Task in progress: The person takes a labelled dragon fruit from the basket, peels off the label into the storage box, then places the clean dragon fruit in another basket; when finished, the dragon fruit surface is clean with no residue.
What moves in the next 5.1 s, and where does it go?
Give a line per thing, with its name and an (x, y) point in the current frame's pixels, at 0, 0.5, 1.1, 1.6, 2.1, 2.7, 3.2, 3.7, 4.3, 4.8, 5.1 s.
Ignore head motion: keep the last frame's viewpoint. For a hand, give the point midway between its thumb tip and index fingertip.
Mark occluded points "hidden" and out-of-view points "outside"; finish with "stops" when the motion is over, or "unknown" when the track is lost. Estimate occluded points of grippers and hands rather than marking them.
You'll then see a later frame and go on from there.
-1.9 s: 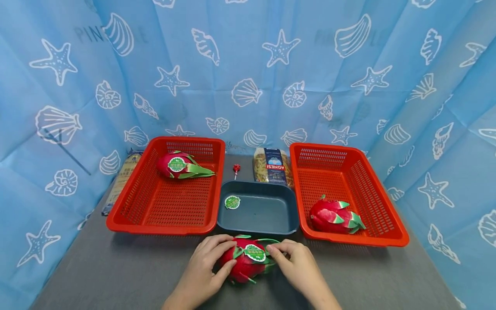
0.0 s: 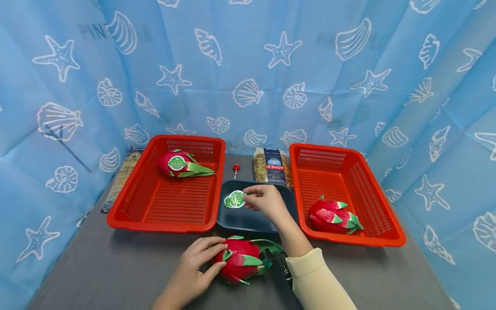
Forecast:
red dragon fruit: (241, 260) (239, 260) (238, 260) (237, 259) (238, 262) (239, 263) (235, 258) (244, 243) (285, 185) (328, 171) (334, 177)
round green and white label: (237, 199) (234, 217) (232, 221) stops
left hand: (233, 255) (232, 255) (232, 255) (232, 256) (235, 260) (237, 262) (231, 254) (232, 240) (278, 183) (326, 160) (334, 167)
right hand: (247, 197) (243, 213) (244, 213) (265, 195) (318, 183) (391, 191) (401, 212) (392, 217) stops

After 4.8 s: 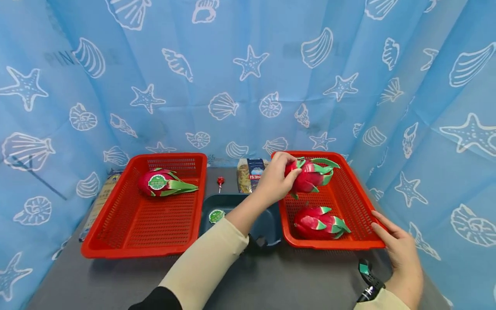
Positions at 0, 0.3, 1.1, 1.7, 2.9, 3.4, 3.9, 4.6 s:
red dragon fruit: (307, 177) (316, 182) (309, 196) (302, 196) stops
left hand: (303, 166) (314, 172) (311, 189) (284, 175) (129, 189) (83, 205) (99, 218) (100, 219)
right hand: (376, 215) (378, 216) (378, 215) (377, 216) (377, 215) (376, 214) (377, 215) (378, 200)

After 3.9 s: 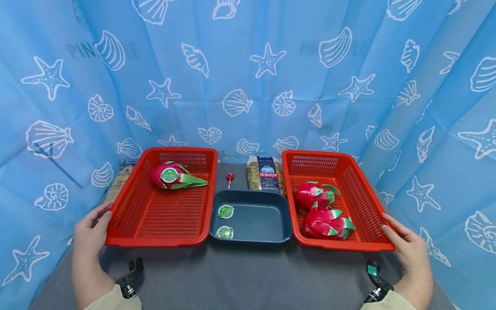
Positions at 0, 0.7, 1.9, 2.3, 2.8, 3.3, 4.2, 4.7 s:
right hand: (387, 218) (391, 203) (265, 167) (217, 155) (183, 165) (192, 182) (188, 186) (185, 192)

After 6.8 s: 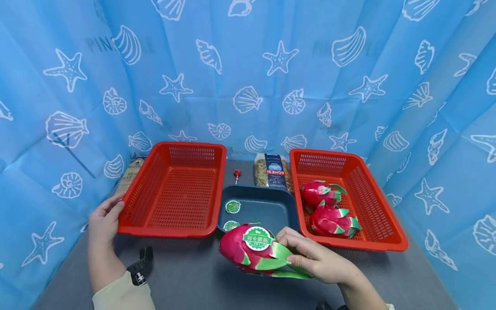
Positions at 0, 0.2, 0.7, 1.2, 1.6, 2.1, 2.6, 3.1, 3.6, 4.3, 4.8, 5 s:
red dragon fruit with long green tip: (255, 251) (251, 258) (255, 259) (254, 259) (255, 260) (257, 259) (255, 260) (255, 260) (254, 260) (250, 261) stops
round green and white label: (258, 239) (251, 248) (258, 247) (258, 248) (258, 248) (258, 248) (258, 248) (257, 250) (256, 238) (250, 199) (250, 221) (251, 220)
left hand: (128, 197) (128, 196) (127, 197) (138, 189) (218, 231) (251, 258) (249, 258) (249, 258) (247, 258) (241, 260) unknown
right hand: (286, 257) (279, 264) (283, 264) (282, 265) (284, 265) (285, 264) (285, 256) (268, 247) (265, 232) (258, 200) (261, 220) (262, 221)

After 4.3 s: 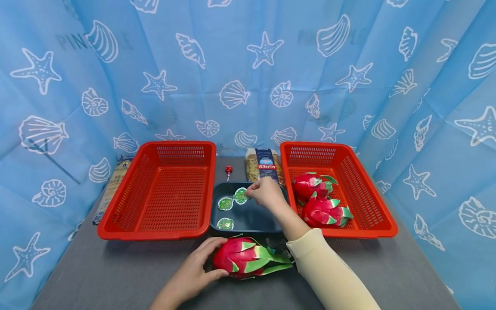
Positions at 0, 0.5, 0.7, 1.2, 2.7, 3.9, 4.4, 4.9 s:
red dragon fruit with long green tip: (245, 257) (244, 258) (244, 259) (247, 260) (248, 257) (249, 255) (248, 250) (271, 189)
round green and white label: (242, 195) (243, 218) (244, 216) (249, 212) (249, 220) stops
right hand: (250, 195) (255, 215) (256, 217) (258, 215) (331, 184) (386, 209) stops

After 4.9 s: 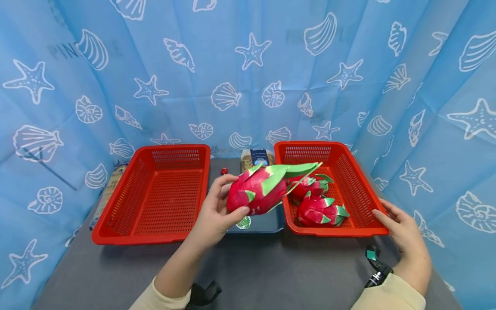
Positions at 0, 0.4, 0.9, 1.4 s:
red dragon fruit with long green tip: (260, 189) (291, 150) (301, 153) (310, 162)
left hand: (249, 193) (287, 149) (302, 146) (311, 159)

